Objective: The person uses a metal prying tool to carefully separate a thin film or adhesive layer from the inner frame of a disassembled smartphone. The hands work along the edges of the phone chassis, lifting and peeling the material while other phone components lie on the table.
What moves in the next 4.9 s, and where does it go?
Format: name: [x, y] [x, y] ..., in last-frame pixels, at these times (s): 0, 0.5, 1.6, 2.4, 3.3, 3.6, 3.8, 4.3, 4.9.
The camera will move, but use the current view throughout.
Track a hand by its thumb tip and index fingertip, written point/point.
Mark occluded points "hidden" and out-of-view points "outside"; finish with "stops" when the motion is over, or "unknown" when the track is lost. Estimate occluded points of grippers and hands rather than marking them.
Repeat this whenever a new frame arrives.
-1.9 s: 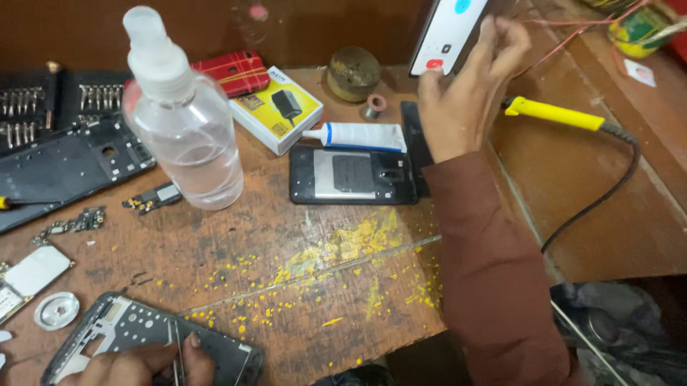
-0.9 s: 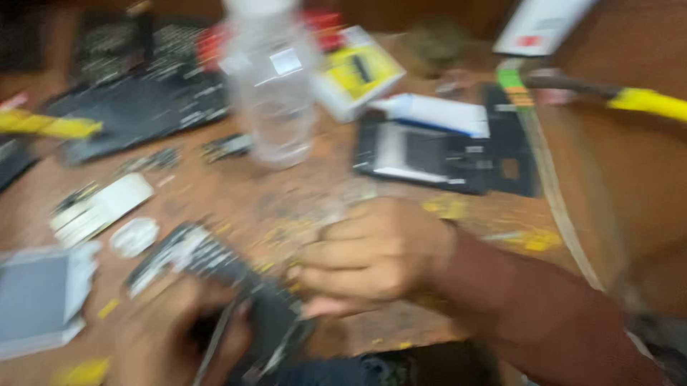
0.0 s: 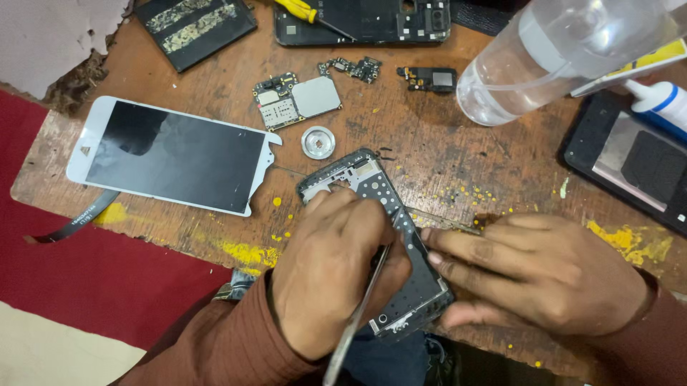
right hand: [452, 327]/[446, 262] [445, 317]/[429, 248] [433, 324]/[427, 260] [429, 325]/[424, 270] [430, 324]/[422, 271] [430, 321]/[424, 272] [430, 308]/[424, 270] [432, 303]/[426, 268] [436, 304]/[426, 271]

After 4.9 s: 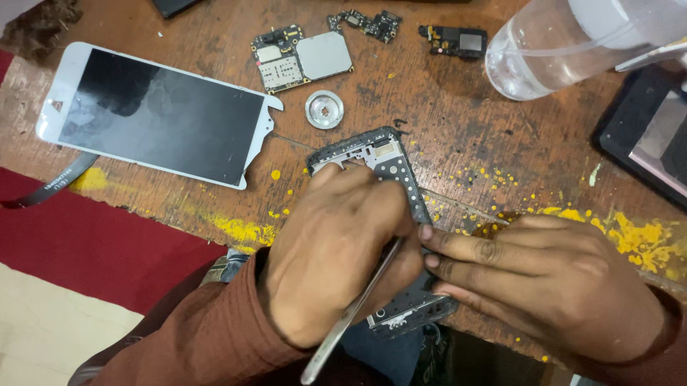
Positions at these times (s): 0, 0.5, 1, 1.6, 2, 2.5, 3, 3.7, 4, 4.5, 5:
metal tweezers (prying tool): [363, 297] [369, 288] [375, 286] [373, 285] [364, 296] [367, 287] [364, 288] [369, 293] stops
left hand: [411, 256]/[395, 235] [410, 235]/[395, 218] [414, 226]/[390, 215] [413, 224]/[392, 213] [413, 251]/[392, 235] [413, 233]/[398, 219] [418, 236]/[403, 223] [414, 244]/[398, 227] [417, 248]/[398, 230] [415, 241]/[394, 225] [418, 249]/[400, 234]
right hand: [450, 298]/[441, 261] [455, 298]/[439, 265] [455, 300]/[441, 265] [450, 298]/[435, 259] [450, 298]/[434, 253] [459, 297]/[439, 262] [464, 299]/[443, 264] [455, 295]/[441, 259] stops

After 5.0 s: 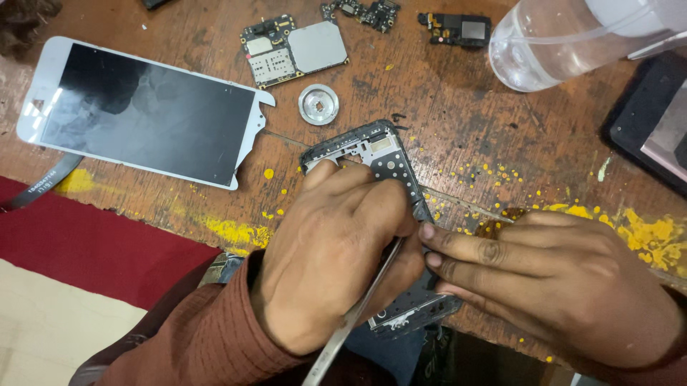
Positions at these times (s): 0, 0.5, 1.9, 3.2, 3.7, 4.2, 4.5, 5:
black perforated phone chassis: [381, 227] [381, 228] [577, 267] [384, 359] [394, 321] [385, 247] [382, 231] [394, 236]
metal tweezers (prying tool): [363, 301] [359, 303] outside outside outside outside [323, 361] [384, 345]
left hand: [417, 254]/[398, 238] [417, 258]/[401, 236] outside outside outside outside [378, 337]/[374, 325] [426, 296]/[426, 273]
right hand: [455, 300]/[439, 258] [459, 302]/[442, 263] [603, 383]/[609, 353] outside outside/[500, 382] [481, 355]/[483, 225] [493, 297]/[467, 194] [503, 312]/[503, 239]

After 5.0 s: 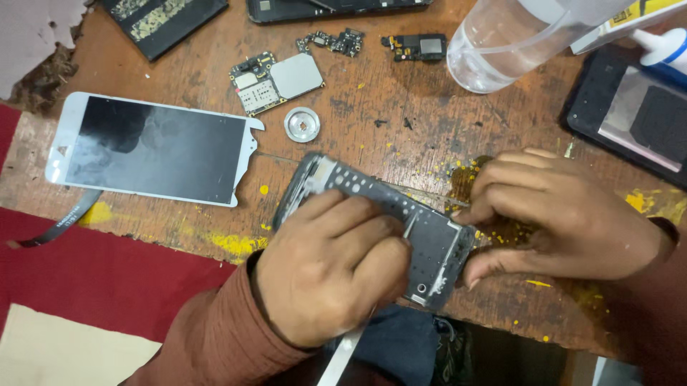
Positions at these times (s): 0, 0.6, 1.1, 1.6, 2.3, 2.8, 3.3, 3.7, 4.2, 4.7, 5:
black perforated phone chassis: [374, 229] [373, 195] [366, 193] [366, 191] [371, 195] [368, 194] [372, 193] [369, 191] stops
metal tweezers (prying tool): [365, 316] [378, 305] [379, 289] [381, 289] [385, 294] [390, 296] [396, 291] [394, 288] [387, 290] stops
left hand: [400, 274]/[393, 251] [413, 261]/[401, 247] [414, 251]/[396, 245] [415, 255]/[398, 247] [416, 265]/[397, 254] [423, 255]/[402, 246] [424, 256]/[398, 245] [423, 257]/[397, 244] [414, 266]/[393, 244] stops
right hand: [482, 290]/[475, 224] [460, 282]/[453, 227] [459, 275]/[448, 251] [451, 279]/[450, 256] [450, 284]/[442, 260] [455, 281]/[451, 260] [452, 281]/[448, 259] [451, 278]/[447, 257] [449, 278]/[447, 257] [448, 277]/[443, 254] [448, 279]/[448, 258]

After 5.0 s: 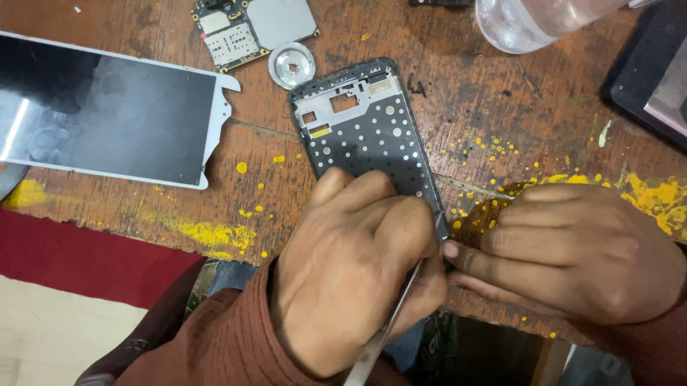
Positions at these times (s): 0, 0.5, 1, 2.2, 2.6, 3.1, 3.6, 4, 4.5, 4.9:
metal tweezers (prying tool): [394, 313] [398, 309] [388, 315] [365, 326] [376, 310] [353, 312] [343, 316] [345, 314] [348, 308] [347, 316]
left hand: [431, 274]/[404, 254] [434, 269]/[408, 250] [435, 276]/[413, 258] [425, 285]/[438, 270] [410, 284]/[416, 257] [416, 281]/[411, 246] [413, 276]/[406, 245] [407, 277]/[403, 249] [412, 280]/[402, 234] [411, 284]/[403, 251]
right hand: [464, 284]/[465, 259] [461, 283]/[460, 258] [465, 283]/[465, 261] [463, 283]/[463, 260] [470, 282]/[467, 261] [462, 277]/[465, 256] [459, 269]/[466, 251] [456, 268]/[465, 251] [454, 269]/[460, 252] [460, 281]/[460, 259]

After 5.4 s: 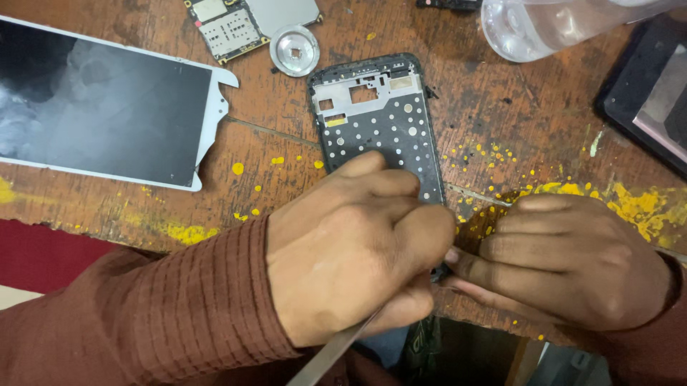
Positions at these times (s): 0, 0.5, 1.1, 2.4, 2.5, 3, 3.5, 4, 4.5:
metal tweezers (prying tool): [357, 327] [363, 321] [361, 322] [365, 319] [367, 319] [366, 316] [362, 318] [366, 316] [345, 297]
left hand: [424, 303]/[418, 257] [427, 295]/[415, 249] [427, 300]/[418, 250] [417, 295]/[411, 245] [420, 293]/[413, 244] [420, 289]/[410, 242] [421, 296]/[411, 239] [417, 288]/[406, 243] [409, 249]/[401, 224]
right hand: [462, 287]/[464, 266] [457, 285]/[463, 262] [459, 285]/[467, 267] [455, 283]/[467, 261] [455, 283]/[467, 261] [462, 288]/[460, 258] [455, 285]/[458, 260] [455, 284]/[457, 253] [452, 266]/[465, 215]

